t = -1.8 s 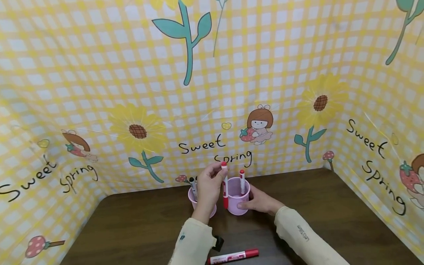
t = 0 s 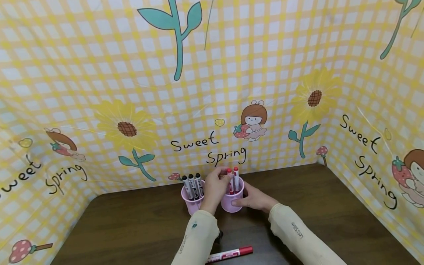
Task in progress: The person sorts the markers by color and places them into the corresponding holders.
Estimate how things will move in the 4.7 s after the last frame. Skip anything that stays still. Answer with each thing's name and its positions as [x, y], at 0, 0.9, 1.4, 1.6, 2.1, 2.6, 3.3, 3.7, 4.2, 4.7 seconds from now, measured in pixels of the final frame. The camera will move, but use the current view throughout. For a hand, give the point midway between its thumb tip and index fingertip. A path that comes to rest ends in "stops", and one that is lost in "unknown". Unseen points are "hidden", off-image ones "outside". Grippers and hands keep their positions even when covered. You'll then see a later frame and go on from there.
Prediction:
red-capped white marker: [229, 255] [229, 255] [229, 255] [229, 255] [229, 255] [229, 255] [227, 254] [224, 246] [221, 237] [216, 220]
left hand: [224, 171] [222, 168] [209, 206] [201, 226] [198, 233] [191, 242] [201, 259] [201, 249] [201, 230] [208, 205]

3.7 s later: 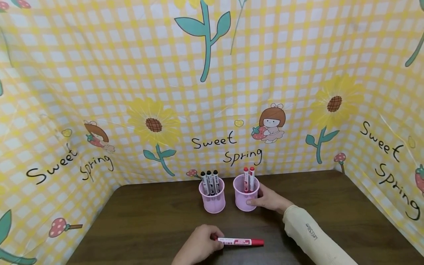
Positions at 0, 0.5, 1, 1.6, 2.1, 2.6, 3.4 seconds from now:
red-capped white marker: [238, 241] [236, 231] [231, 215] [236, 170] [239, 179] [242, 182] [242, 182]
left hand: [217, 241] [218, 223] [225, 200] [228, 156] [232, 166] [235, 171] [235, 168]

